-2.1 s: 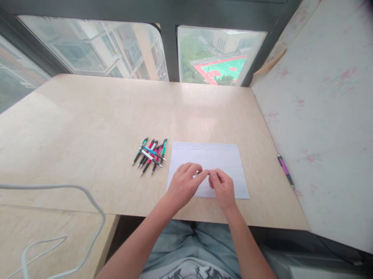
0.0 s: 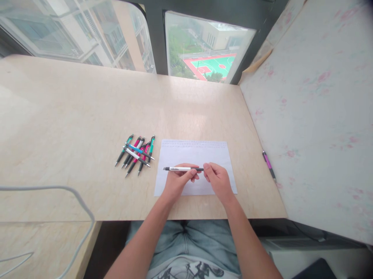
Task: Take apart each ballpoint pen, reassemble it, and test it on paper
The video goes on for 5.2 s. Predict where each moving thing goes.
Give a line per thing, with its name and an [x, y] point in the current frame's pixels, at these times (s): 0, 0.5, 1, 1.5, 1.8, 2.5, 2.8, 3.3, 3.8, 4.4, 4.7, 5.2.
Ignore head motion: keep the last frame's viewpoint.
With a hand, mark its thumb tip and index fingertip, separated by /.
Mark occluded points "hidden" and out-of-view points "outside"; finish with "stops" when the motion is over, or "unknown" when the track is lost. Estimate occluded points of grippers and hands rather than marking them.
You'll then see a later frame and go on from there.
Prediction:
white ballpoint pen barrel: [180, 169] [179, 167] [179, 164] [176, 163] [177, 163] [176, 163] [176, 163] [179, 163] [175, 162] stops
small silver pen tip cone: hidden hidden [203, 165] [208, 161] [210, 160] [213, 157] stops
black rubber pen grip: [199, 169] [197, 167] [196, 165] [191, 162] [192, 163] [192, 162] [192, 163] [196, 164] [197, 163] [213, 162] [214, 159] [212, 157]
left hand: [196, 170]/[198, 168] [195, 168]/[196, 166] [193, 167]/[194, 163] [189, 164]/[191, 160] [190, 165]/[191, 161] [190, 165]/[191, 161] [190, 165]/[191, 161] [190, 165]/[193, 163] [185, 162]/[188, 162] stops
right hand: [206, 164]/[207, 179] [207, 165]/[205, 176] [202, 168]/[203, 166] [210, 164]/[208, 161] [217, 160]/[215, 160] [218, 159]/[215, 159] [217, 161]/[216, 156] [205, 167]/[202, 169] [203, 165]/[202, 165] [217, 167]/[215, 164] [217, 161]/[214, 159] [214, 160]/[211, 157]

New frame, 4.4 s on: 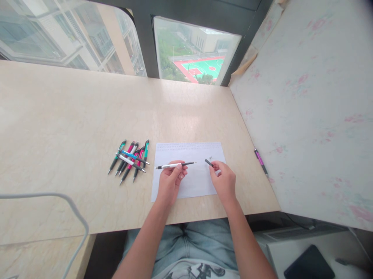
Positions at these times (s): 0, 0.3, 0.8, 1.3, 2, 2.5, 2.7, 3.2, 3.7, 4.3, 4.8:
white ballpoint pen barrel: [171, 166] [171, 166] [172, 166] [172, 166] [174, 167] [175, 167] [177, 168] stops
black lower pen tube: [188, 164] [188, 164] [188, 164] [189, 164] [190, 165] [192, 166] [194, 169] [194, 171] [190, 171] [193, 171] [195, 171]
left hand: [181, 165]/[183, 164] [182, 166]/[183, 164] [183, 166]/[184, 163] [183, 166]/[184, 164] [184, 167]/[186, 164] [186, 168]/[187, 165] [189, 169]/[190, 168] [189, 170]/[190, 168] [183, 167]/[186, 168] [187, 168]/[188, 167] [187, 169]/[189, 167]
right hand: [212, 168]/[211, 165] [212, 161]/[209, 160] [209, 161]/[206, 158] [211, 170]/[213, 170] [208, 163]/[209, 165] [204, 171]/[203, 166] [199, 170]/[197, 169] [200, 168]/[199, 181] [195, 174]/[193, 182] [198, 173]/[196, 170] [201, 170]/[198, 178]

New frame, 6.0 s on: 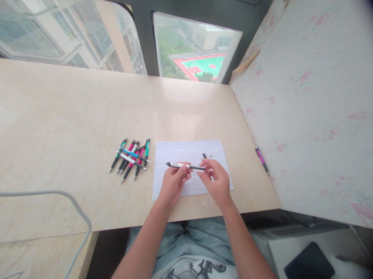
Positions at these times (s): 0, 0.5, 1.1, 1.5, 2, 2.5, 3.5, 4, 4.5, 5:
black lower pen tube: [197, 167] [196, 167] [197, 167] [208, 165] [200, 157] stops
thin ink refill: hidden hidden hidden [193, 164] [189, 163] [191, 164] [198, 167] [192, 162] [195, 165] [205, 170]
left hand: [188, 166]/[190, 165] [187, 167]/[190, 165] [185, 166]/[188, 164] [181, 164]/[184, 163] [178, 163]/[180, 162] [181, 164]/[183, 162] [188, 167]/[189, 166] [180, 163]/[181, 162] [184, 165]/[186, 164] [181, 164]/[183, 164]
right hand: [200, 171]/[201, 164] [202, 169]/[200, 169] [205, 170]/[203, 168] [215, 168]/[213, 167] [207, 163]/[206, 163] [208, 166]/[205, 165] [208, 169]/[205, 171] [210, 168]/[207, 169] [205, 172]/[204, 161] [216, 175]/[213, 176]

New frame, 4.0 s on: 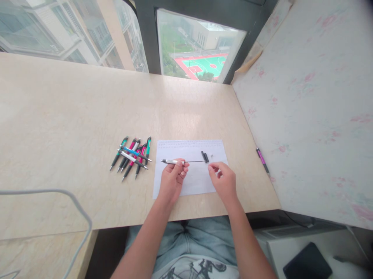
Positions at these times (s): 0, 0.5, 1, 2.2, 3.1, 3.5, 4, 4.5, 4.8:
white ballpoint pen barrel: [174, 162] [176, 162] [175, 161] [189, 170] [176, 163] [187, 168] [174, 162] [178, 164] [179, 165]
thin ink refill: [194, 161] [197, 164] [207, 170] [197, 160] stops
left hand: [182, 162]/[183, 161] [186, 164]/[187, 163] [183, 163]/[185, 163] [198, 173]/[198, 171] [187, 165]/[187, 165] [197, 172]/[197, 173] [186, 164]/[184, 164] [185, 164]/[185, 166] [186, 165]/[186, 166]
right hand: [211, 168]/[209, 169] [207, 171]/[206, 160] [217, 175]/[214, 176] [197, 171]/[192, 172] [197, 165]/[194, 159] [199, 174]/[195, 175] [201, 174]/[199, 168] [197, 166]/[196, 166] [197, 168]/[194, 165]

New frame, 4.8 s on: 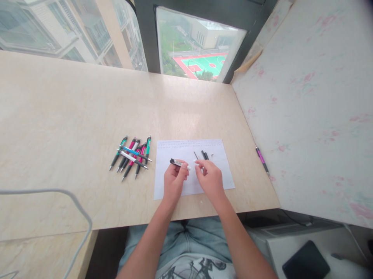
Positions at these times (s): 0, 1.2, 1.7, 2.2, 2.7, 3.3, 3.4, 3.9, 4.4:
white ballpoint pen barrel: [179, 164] [188, 162] stops
left hand: [186, 164]/[187, 166] [181, 164]/[187, 170] [197, 195]/[196, 202] [196, 194]/[193, 202] [195, 193]/[192, 202] [194, 196]/[193, 204] [195, 196]/[194, 205] [196, 198]/[196, 206] [194, 194]/[192, 204]
right hand: [198, 167]/[194, 165] [198, 178]/[198, 185] [198, 196]/[199, 208] [201, 195]/[200, 205] [200, 194]/[199, 205] [201, 196]/[200, 208] [201, 197]/[201, 208] [201, 199]/[201, 211] [200, 197]/[199, 208]

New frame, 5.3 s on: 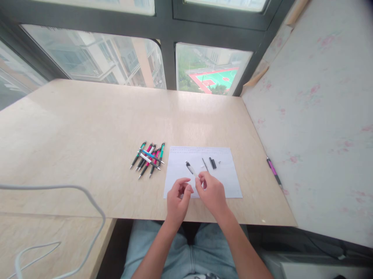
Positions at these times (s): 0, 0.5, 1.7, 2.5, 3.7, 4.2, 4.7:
white ballpoint pen barrel: [191, 169] [191, 181] [191, 181] [190, 182] [190, 181] [192, 183] [194, 184]
thin ink refill: [205, 164] [205, 164] [205, 164] [205, 164] [220, 183] [211, 188] [210, 188]
small white plastic pen part: [202, 166] [202, 166] [202, 182] hidden hidden hidden hidden
left hand: [189, 187]/[189, 182] [192, 181]/[195, 180] [193, 183]/[196, 181] [195, 183]/[197, 181] [194, 183]/[196, 181] [198, 185]/[199, 183] [198, 186]/[200, 185]
right hand: [198, 181]/[198, 180] [208, 184]/[204, 184] [204, 184]/[203, 184] [210, 182]/[208, 183] [232, 188]/[232, 187] [222, 191]/[220, 193] [218, 189]/[219, 196]

